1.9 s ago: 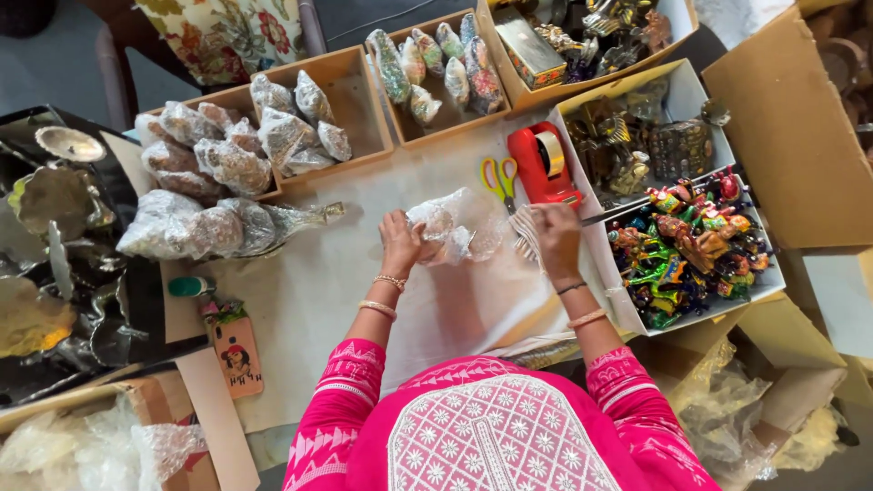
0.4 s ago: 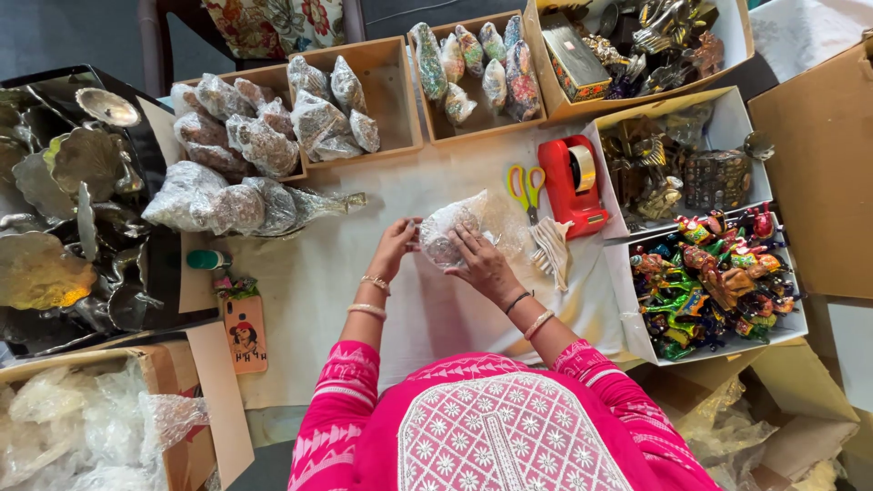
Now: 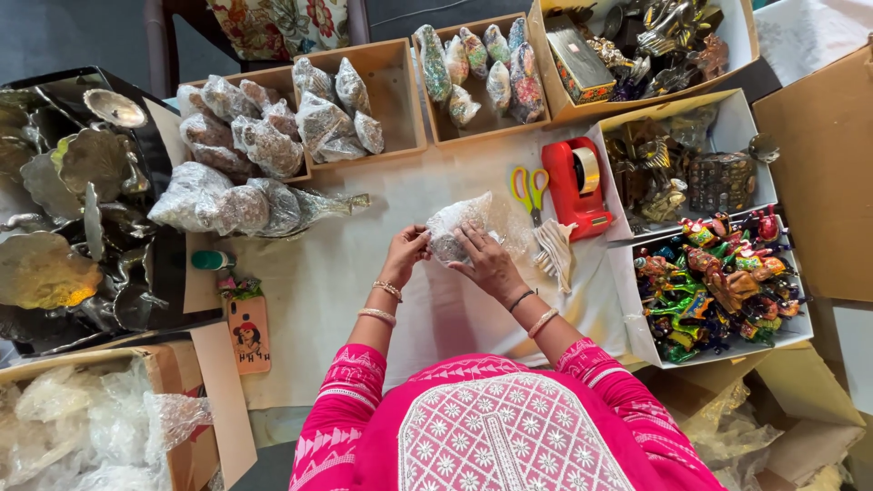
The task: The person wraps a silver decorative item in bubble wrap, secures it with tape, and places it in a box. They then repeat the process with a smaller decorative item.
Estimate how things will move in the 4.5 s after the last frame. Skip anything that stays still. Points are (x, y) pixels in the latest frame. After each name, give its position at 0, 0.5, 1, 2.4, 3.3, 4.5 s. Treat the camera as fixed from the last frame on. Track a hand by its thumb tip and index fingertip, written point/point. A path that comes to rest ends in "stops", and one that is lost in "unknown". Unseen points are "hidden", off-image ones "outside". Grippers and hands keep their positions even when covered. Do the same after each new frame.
silver decorative item in bubble wrap: (460, 229) (458, 229) (462, 234) (469, 229) (469, 229) (476, 236)
left hand: (428, 232)/(431, 232) (432, 234)/(432, 232) (441, 236)/(431, 219) (449, 235)/(452, 224) (450, 229)/(437, 227) (452, 232)/(439, 225)
right hand: (449, 264)/(456, 228) (456, 235)/(449, 220) (462, 244)/(454, 232) (469, 241)/(462, 228) (452, 277)/(458, 234) (501, 248)/(507, 226)

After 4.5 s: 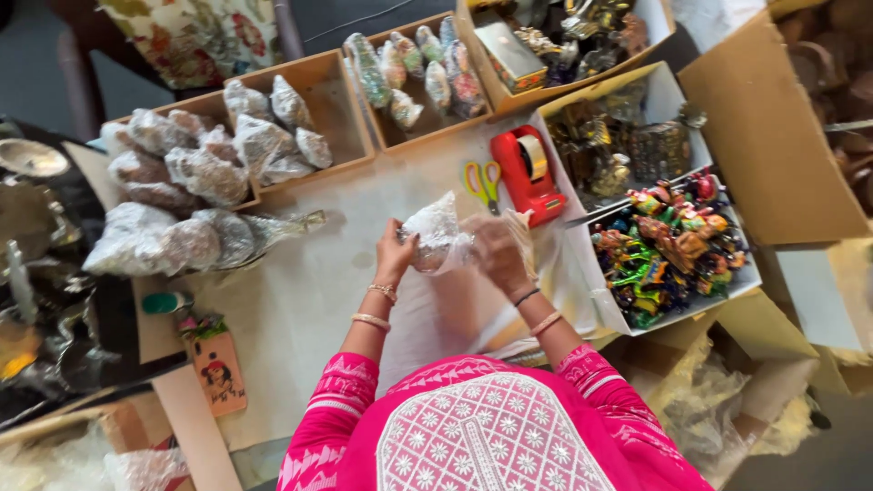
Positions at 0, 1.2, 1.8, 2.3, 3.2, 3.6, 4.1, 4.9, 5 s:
silver decorative item in bubble wrap: (439, 235) (432, 225) (428, 228) stops
strip of clear tape: hidden (560, 196) (553, 212) (535, 238) (408, 221) hidden hidden hidden hidden
left hand: (416, 233)/(402, 227) (401, 219)/(387, 211) (401, 218)/(387, 210) (401, 219)/(388, 212) (398, 221)/(386, 212) (399, 225)/(387, 216) (407, 228)/(389, 214) stops
right hand: (464, 244)/(467, 221) (564, 210)/(573, 199) (558, 213)/(559, 213) (529, 248)/(530, 247) (406, 226)/(413, 218) (405, 230)/(412, 214) (416, 229)/(420, 207) (433, 231)/(432, 212) (439, 224)/(441, 209)

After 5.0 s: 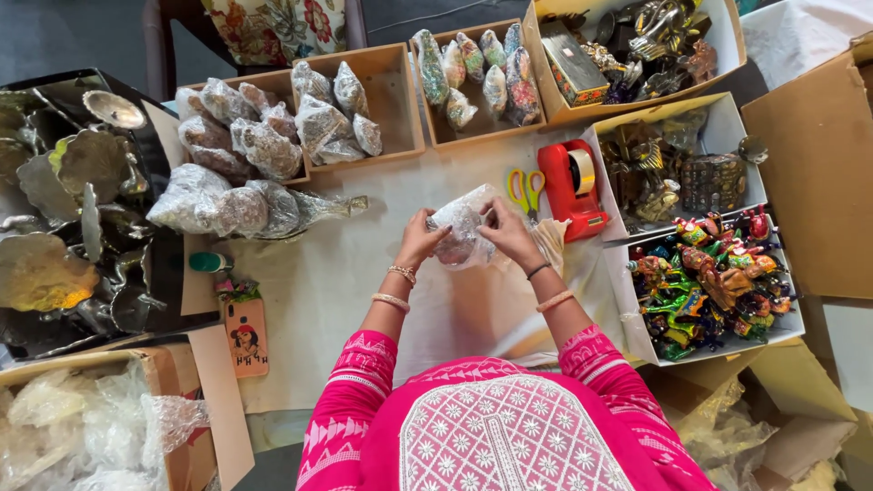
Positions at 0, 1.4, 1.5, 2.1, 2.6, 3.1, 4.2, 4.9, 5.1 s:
silver decorative item in bubble wrap: (464, 228) (473, 221) (472, 221) (469, 233) (475, 241) (482, 235) (457, 224) (463, 227) (462, 228)
left hand: (450, 227)/(435, 215) (454, 234)/(471, 212) (452, 234)/(472, 210) (452, 239)/(471, 218) (452, 232)/(471, 210) (462, 228)/(469, 217) (486, 248)/(479, 216) stops
right hand: (480, 229)/(484, 215) (487, 245)/(482, 220) (489, 238)/(483, 214) (480, 209)/(476, 206) (486, 236)/(479, 231) (486, 267)/(484, 243) (484, 219)/(491, 213) (519, 206)/(522, 203) (503, 214)/(506, 214)

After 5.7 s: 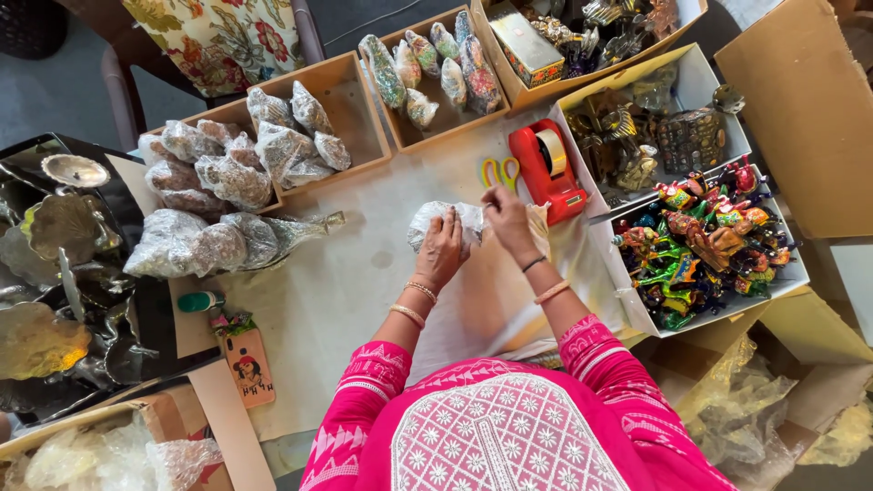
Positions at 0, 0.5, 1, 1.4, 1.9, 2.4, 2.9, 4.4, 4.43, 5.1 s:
right hand: (486, 207)/(483, 200) (472, 224)/(473, 217) (480, 245)/(474, 224) (479, 248)/(471, 232) (476, 244)/(467, 226) (472, 230)/(474, 229) (468, 225)/(462, 204) (475, 219)/(475, 204) (477, 220)/(474, 205) (569, 182)/(567, 176)

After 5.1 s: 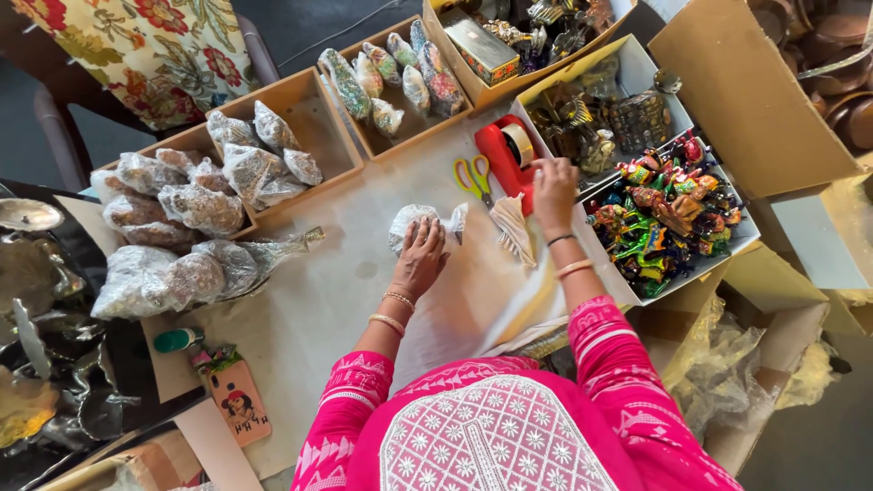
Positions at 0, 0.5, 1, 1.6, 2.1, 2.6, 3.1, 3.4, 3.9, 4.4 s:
strip of clear tape: hidden (535, 171) (550, 193) (525, 235) (445, 222) hidden hidden hidden hidden hidden
right hand: (537, 171)/(534, 165) (542, 174)/(546, 173) (555, 194)/(559, 190) (527, 231)/(528, 230) (444, 222)/(448, 219) (442, 224)/(447, 214) (447, 226)/(447, 219) (463, 235)/(451, 221) (486, 218)/(469, 192) (462, 218)/(462, 216)

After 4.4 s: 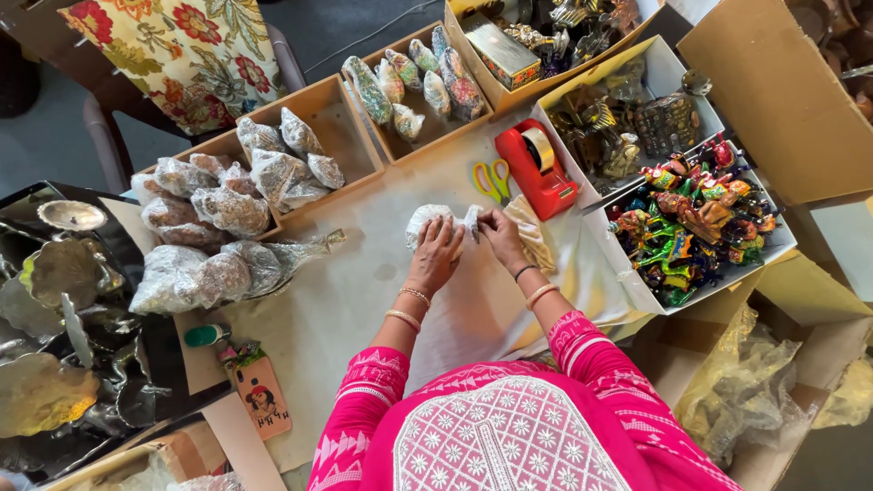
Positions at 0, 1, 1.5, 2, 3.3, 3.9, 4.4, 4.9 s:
silver decorative item in bubble wrap: (438, 226) (442, 222) (435, 207) (431, 223) (378, 227) (369, 239) (354, 214) (359, 226)
left hand: (457, 253)/(463, 224) (391, 247)/(378, 217) (406, 253)/(414, 235) (402, 242)/(398, 236) (385, 258)/(387, 255) (373, 265)/(375, 259) (363, 236)/(363, 228) (359, 241)/(356, 230)
right hand: (478, 222)/(478, 219) (456, 234)/(448, 228) (452, 224)/(437, 219) (438, 235)/(424, 227) (405, 227)/(398, 220) (398, 246)/(394, 239) (377, 214)/(369, 208) (372, 219)/(361, 211)

